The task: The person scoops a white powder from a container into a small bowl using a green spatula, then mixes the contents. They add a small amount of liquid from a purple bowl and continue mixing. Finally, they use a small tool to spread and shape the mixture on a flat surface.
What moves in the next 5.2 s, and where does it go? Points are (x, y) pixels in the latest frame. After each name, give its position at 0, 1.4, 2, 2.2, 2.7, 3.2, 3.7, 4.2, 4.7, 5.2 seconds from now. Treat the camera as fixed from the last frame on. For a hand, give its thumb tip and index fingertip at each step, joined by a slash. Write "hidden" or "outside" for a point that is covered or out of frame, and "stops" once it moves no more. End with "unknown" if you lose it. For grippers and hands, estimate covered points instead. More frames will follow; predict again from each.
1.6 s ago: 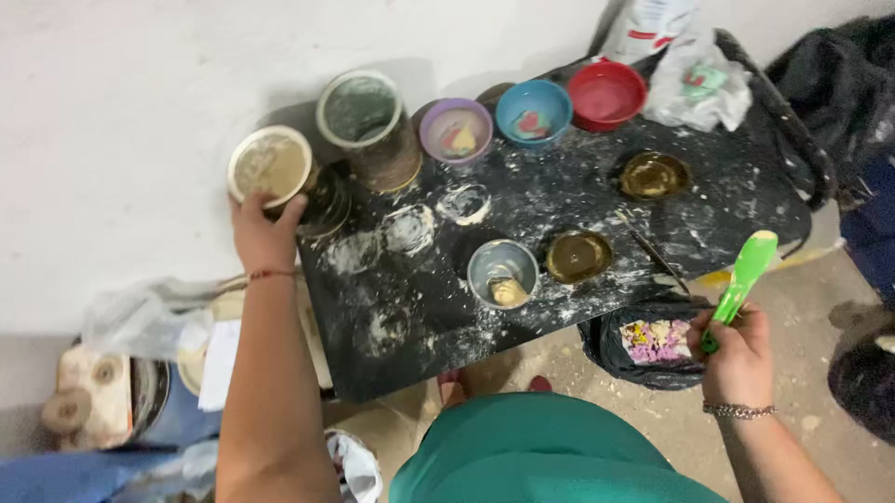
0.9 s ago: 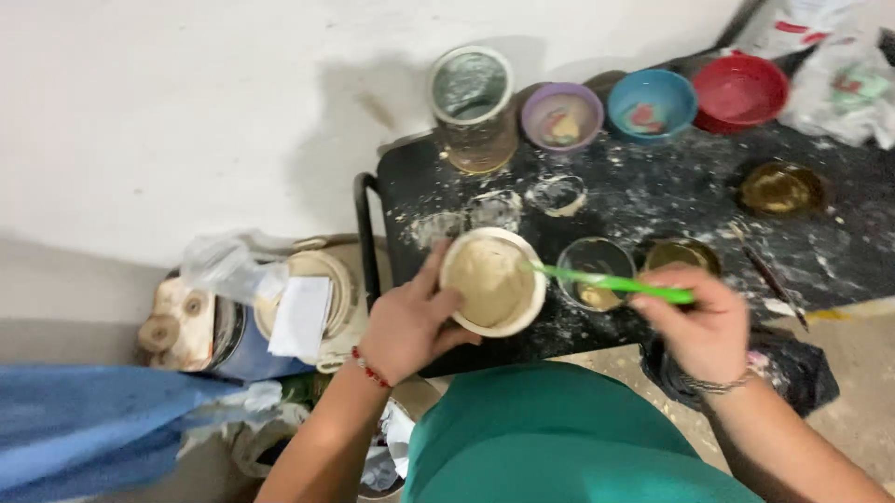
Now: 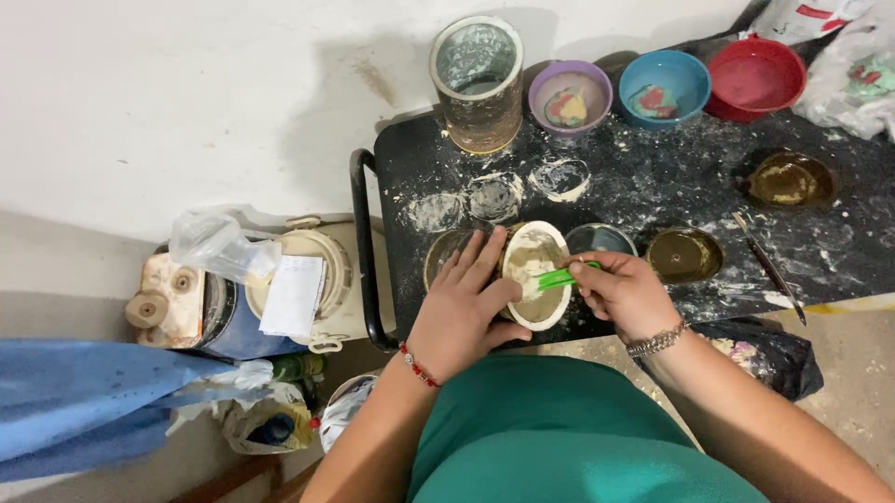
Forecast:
green spatula: (554, 278) (525, 264) (555, 277) (569, 274) (632, 263) (524, 263) (540, 289) (593, 267) (622, 265) (638, 258)
right hand: (575, 267)/(569, 263) (547, 279)/(542, 272) (577, 269)/(573, 263) (600, 267)/(597, 259) (658, 290)/(652, 265) (553, 277)/(537, 268) (559, 283)/(556, 276) (633, 264)/(627, 252) (645, 282)/(636, 262) (667, 271)/(662, 251)

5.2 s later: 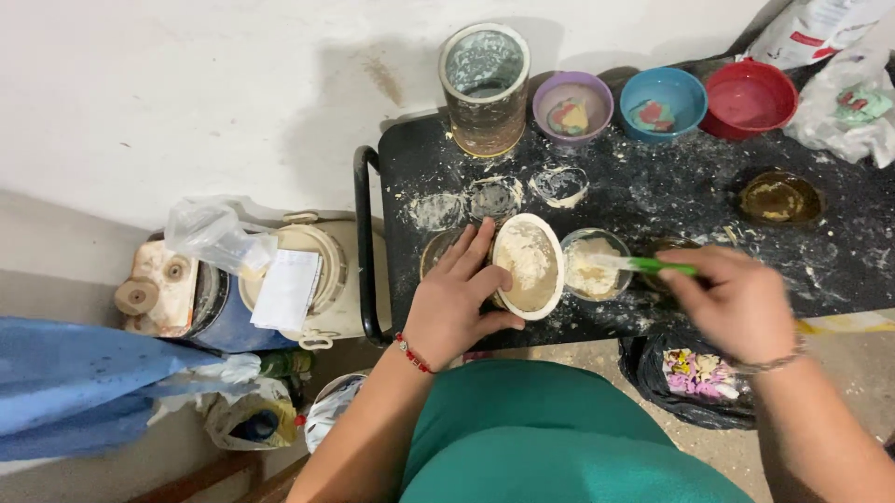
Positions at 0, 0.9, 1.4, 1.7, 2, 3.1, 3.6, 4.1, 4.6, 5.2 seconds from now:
brown cylindrical powder container with cream rim: (509, 263) (514, 264) (514, 262) (509, 261) (509, 263) (511, 266) (504, 259) (476, 256) (403, 159) (392, 130)
green spatula: (636, 263) (544, 287) (617, 263) (626, 267) (635, 263) (551, 279) (645, 245) (619, 263) (624, 269) (591, 283)
left hand: (521, 320)/(498, 289) (534, 328)/(512, 288) (529, 323)/(514, 288) (519, 320)/(499, 286) (519, 321)/(498, 288) (531, 326)/(507, 289) (516, 319)/(494, 286) (475, 313)/(447, 287) (409, 190)/(381, 179) (440, 207)/(419, 176)
right hand: (664, 276)/(660, 257) (562, 279)/(560, 272) (660, 264)/(648, 257) (650, 280)/(644, 264) (665, 281)/(657, 260) (571, 269)/(565, 262) (694, 243)/(683, 236) (643, 277)/(632, 261) (620, 253)/(619, 252) (561, 154)/(580, 132)

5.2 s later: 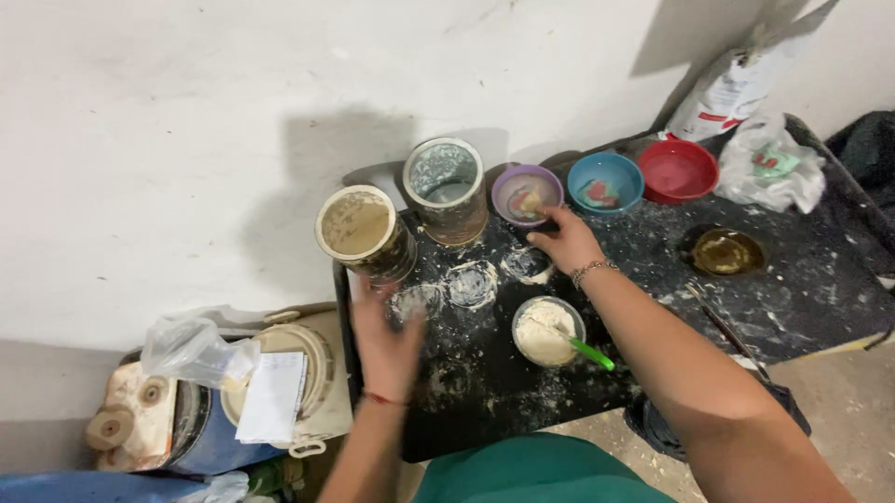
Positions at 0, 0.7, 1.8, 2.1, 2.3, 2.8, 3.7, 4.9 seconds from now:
purple bowl: (527, 196) (599, 267) (619, 328) (618, 327) (618, 326) (584, 272) (531, 208) (531, 208)
left hand: (420, 308)/(397, 283) (529, 353)/(516, 323) (522, 412)/(512, 374) (517, 413)/(511, 381) (514, 415)/(510, 384) (502, 407)/(499, 379) (475, 408)/(476, 387) (563, 372)/(534, 301)
right hand: (525, 237)/(539, 215) (610, 309)/(625, 293) (641, 363)/(656, 351) (642, 364)/(658, 356) (643, 361)/(658, 354) (608, 307)/(621, 298) (580, 269)/(577, 229) (564, 359)/(555, 346)

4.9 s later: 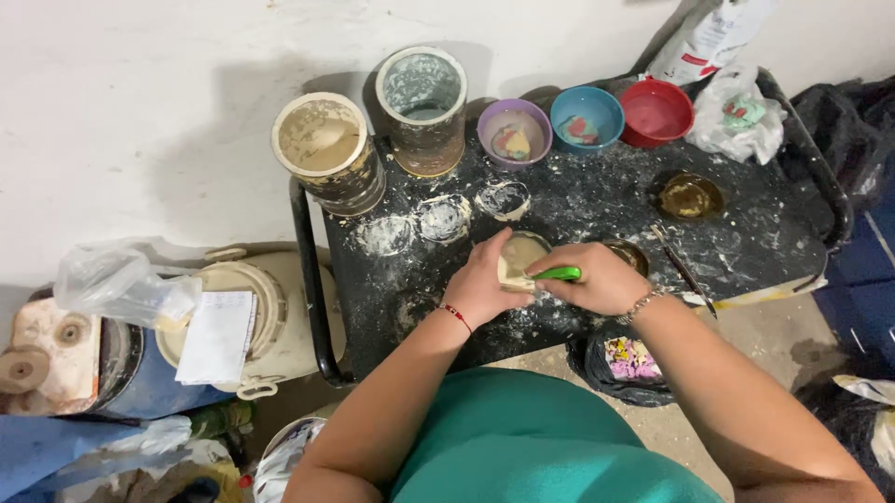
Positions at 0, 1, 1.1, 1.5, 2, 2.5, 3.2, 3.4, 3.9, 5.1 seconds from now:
green spatula: (551, 274) (554, 261) (549, 263) (558, 254) (556, 248) (555, 247) (560, 268) (534, 262) (533, 258) (563, 241)
left hand: (535, 299)/(509, 231) (531, 293)/(511, 238) (531, 291)/(511, 242) (527, 295)/(503, 232) (529, 298)/(504, 230) (533, 299)/(506, 233) (533, 299)/(506, 231) (533, 299)/(503, 234) (535, 302)/(503, 231) (523, 316)/(494, 227)
right hand: (538, 286)/(530, 272) (541, 272)/(534, 265) (536, 274)/(529, 269) (544, 265)/(537, 256) (541, 259)/(535, 253) (541, 257)/(535, 245) (546, 278)/(537, 270) (514, 269)/(508, 259) (515, 268)/(509, 257) (535, 249)/(543, 231)

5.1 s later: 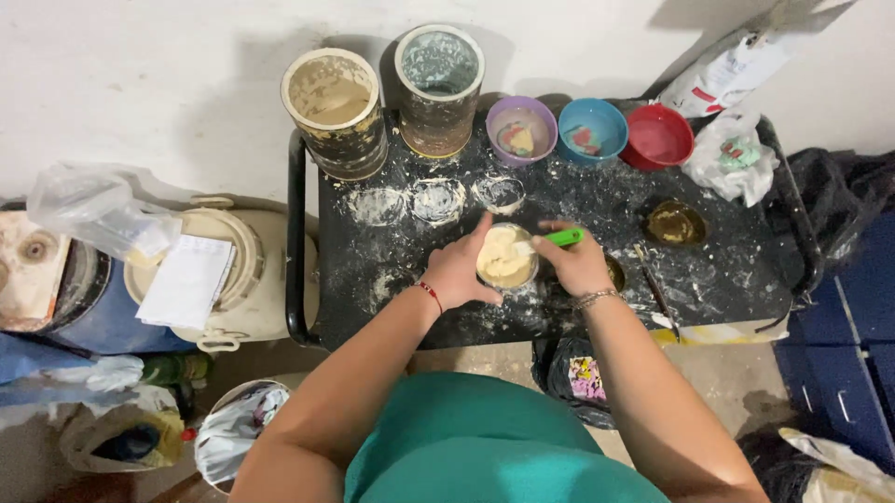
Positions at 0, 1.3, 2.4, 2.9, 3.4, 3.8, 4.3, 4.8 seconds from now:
green spatula: (552, 240) (531, 225) (555, 240) (617, 237) (612, 248) (622, 236) (625, 268) (654, 262)
small gray mixing bowl: (506, 257) (539, 266) (544, 239) (578, 240) (585, 249) (595, 251) (586, 254) (597, 253)
left hand: (501, 303)/(489, 213) (517, 261)/(534, 226) (513, 214)/(531, 201) (542, 217)/(561, 206) (551, 224)/(575, 219) (561, 223)/(582, 220) (556, 230)/(572, 224) (558, 223)/(587, 220)
right hand: (525, 242)/(535, 228) (558, 218)/(564, 217) (569, 228)/(587, 234) (630, 233)/(647, 239) (627, 246)/(642, 252) (645, 233)/(655, 236) (651, 241)/(666, 255) (674, 275)/(664, 264)

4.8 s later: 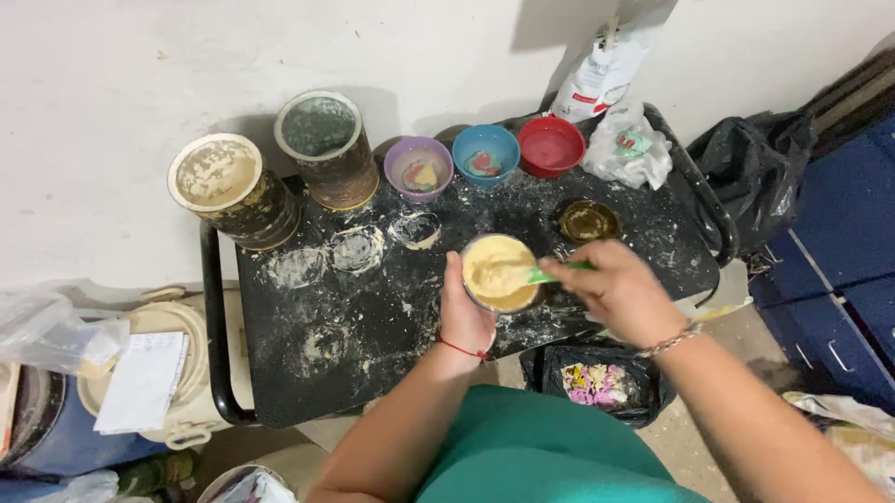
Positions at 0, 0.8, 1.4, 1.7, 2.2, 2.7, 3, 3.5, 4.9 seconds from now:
green spatula: (541, 274) (538, 288) (501, 290) (527, 269) (521, 275) (517, 295) (523, 289) (518, 271) (542, 272)
small gray mixing bowl: (499, 274) (506, 282) (522, 308) (514, 299) (493, 282) (491, 282) (496, 284) (506, 289) (498, 276)
left hand: (452, 254)/(485, 244) (468, 257)/(490, 253) (474, 258)/(520, 259) (491, 294)/(487, 252) (468, 271)/(464, 267) (456, 268)/(468, 247) (457, 271)/(471, 250) (470, 272)/(487, 253) (458, 261)/(476, 249)
right hand: (562, 282)/(550, 273) (566, 293)/(569, 313) (524, 274)/(514, 270) (535, 257)/(540, 252) (551, 282)/(566, 288) (536, 301)/(553, 303) (539, 286)/(564, 294) (530, 266)/(543, 270) (567, 276)/(560, 265)

